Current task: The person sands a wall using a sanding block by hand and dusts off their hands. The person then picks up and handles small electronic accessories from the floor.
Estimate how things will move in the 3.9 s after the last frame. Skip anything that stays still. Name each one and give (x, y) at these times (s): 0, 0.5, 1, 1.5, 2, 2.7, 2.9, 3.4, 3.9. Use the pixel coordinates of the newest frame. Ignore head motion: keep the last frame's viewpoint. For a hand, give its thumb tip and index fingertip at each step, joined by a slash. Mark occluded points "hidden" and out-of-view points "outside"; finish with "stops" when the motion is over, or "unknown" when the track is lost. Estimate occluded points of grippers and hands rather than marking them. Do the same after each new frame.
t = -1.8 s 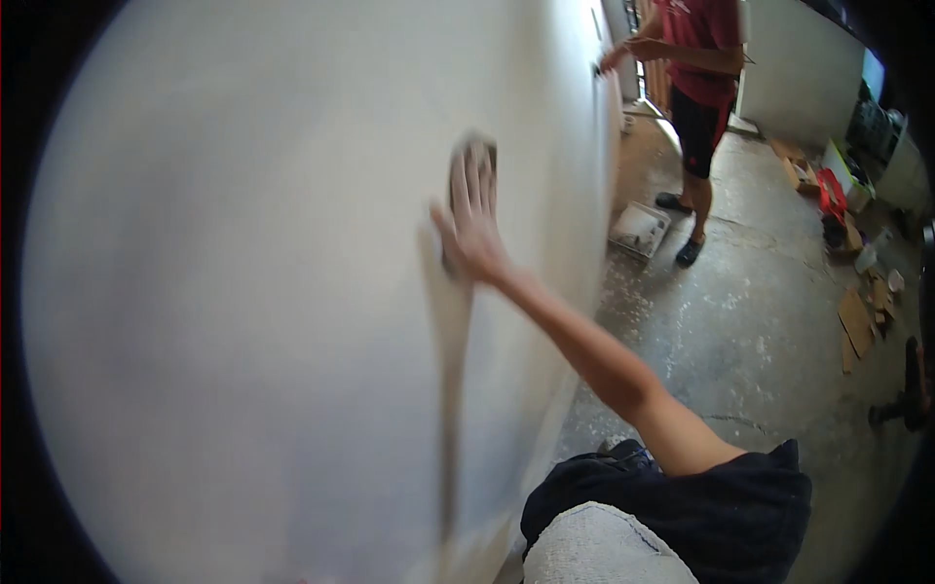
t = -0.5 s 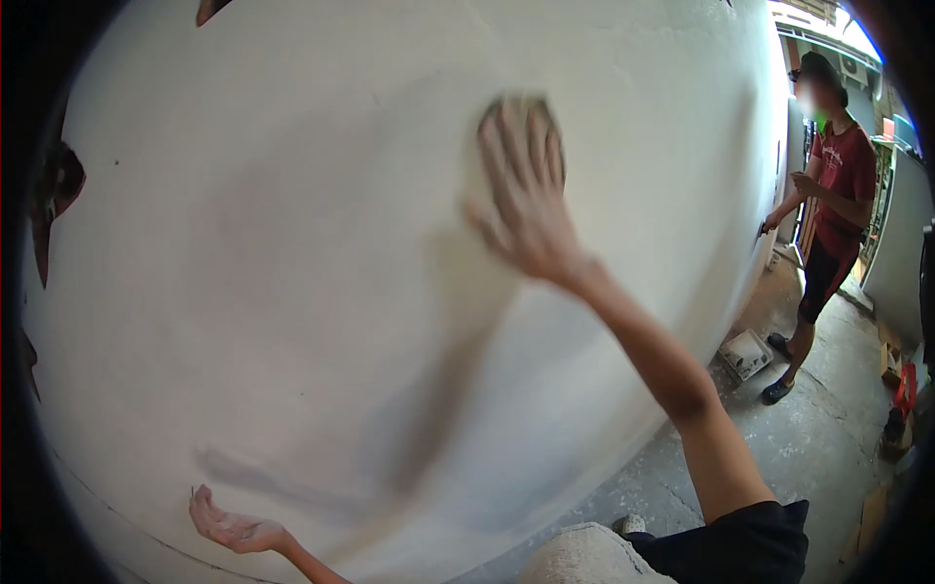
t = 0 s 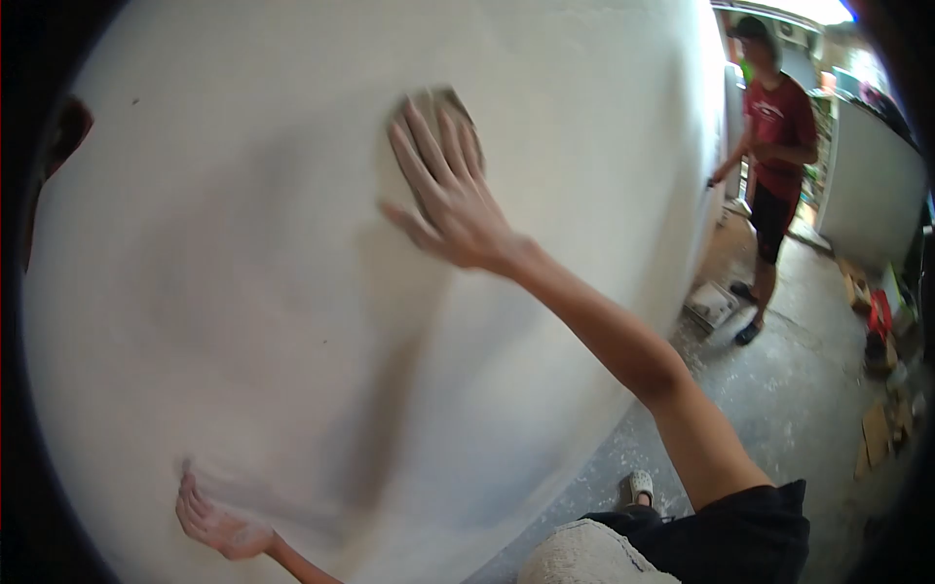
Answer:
folded gray sandpaper pad: (437, 134) (489, 236) (689, 541) outside hidden hidden hidden (862, 522) hidden
left hand: (207, 542)/(177, 494) (442, 481)/(448, 454) (642, 528)/(654, 512) outside outside outside (827, 562)/(824, 557) (854, 515)/(850, 512) unknown
right hand: (388, 208)/(403, 127) (456, 285)/(464, 230) (702, 538)/(693, 523) outside unknown

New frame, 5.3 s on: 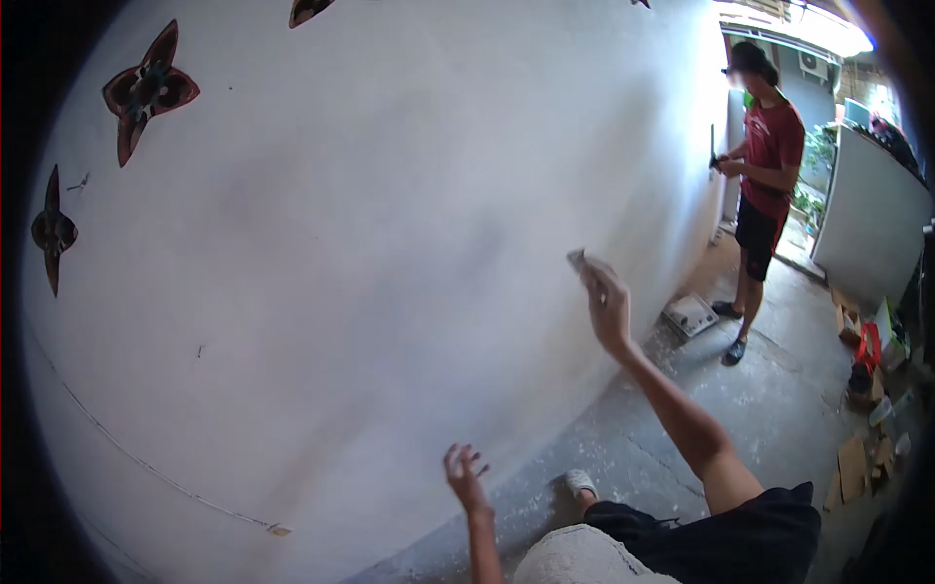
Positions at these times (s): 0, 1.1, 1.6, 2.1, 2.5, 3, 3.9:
folded gray sandpaper pad: (583, 266) (345, 96) (296, 146) (292, 118) (283, 101) (300, 135) (288, 111)
left hand: (464, 449)/(457, 444) (202, 426)/(198, 423) (174, 373)/(173, 358) (182, 380)/(183, 357) (173, 369)/(178, 346) (176, 375)/(182, 353) (189, 378)/(189, 356)
right hand: (590, 271)/(585, 260) (318, 126)/(328, 89) (270, 183)/(284, 143) (267, 159)/(275, 120) (254, 145)/(264, 106) (275, 175)/(282, 140) (258, 146)/(269, 110)

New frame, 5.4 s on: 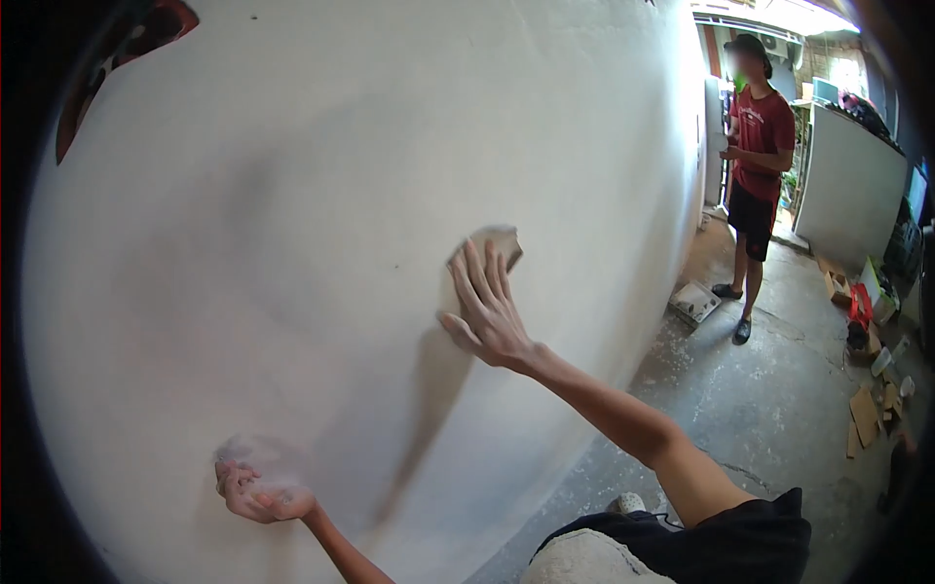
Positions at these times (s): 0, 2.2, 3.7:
folded gray sandpaper pad: (486, 255) hidden (616, 223)

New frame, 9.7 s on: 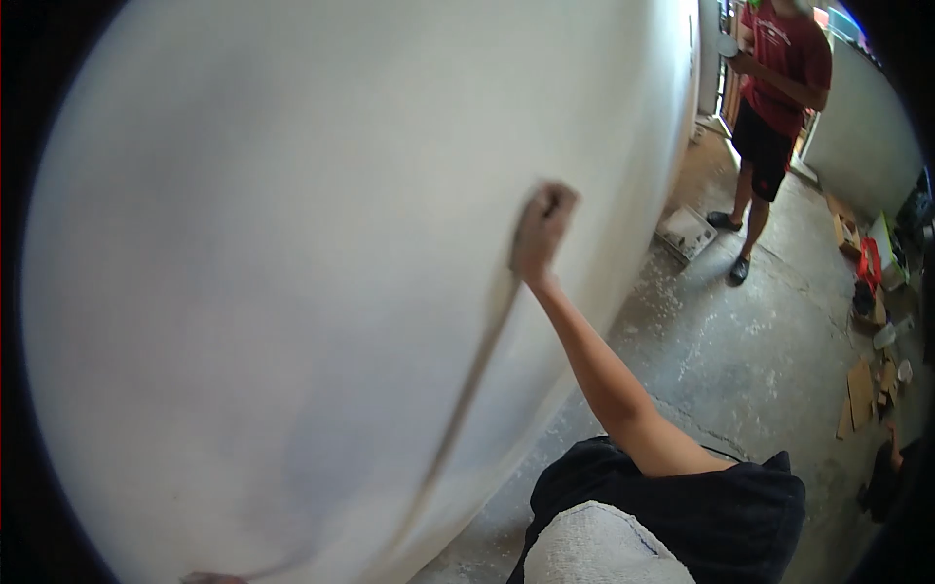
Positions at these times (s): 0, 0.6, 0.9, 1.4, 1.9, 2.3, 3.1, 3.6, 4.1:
folded gray sandpaper pad: hidden (340, 55) (132, 256) (133, 469) (161, 526) hidden (278, 546) (231, 524) (168, 493)

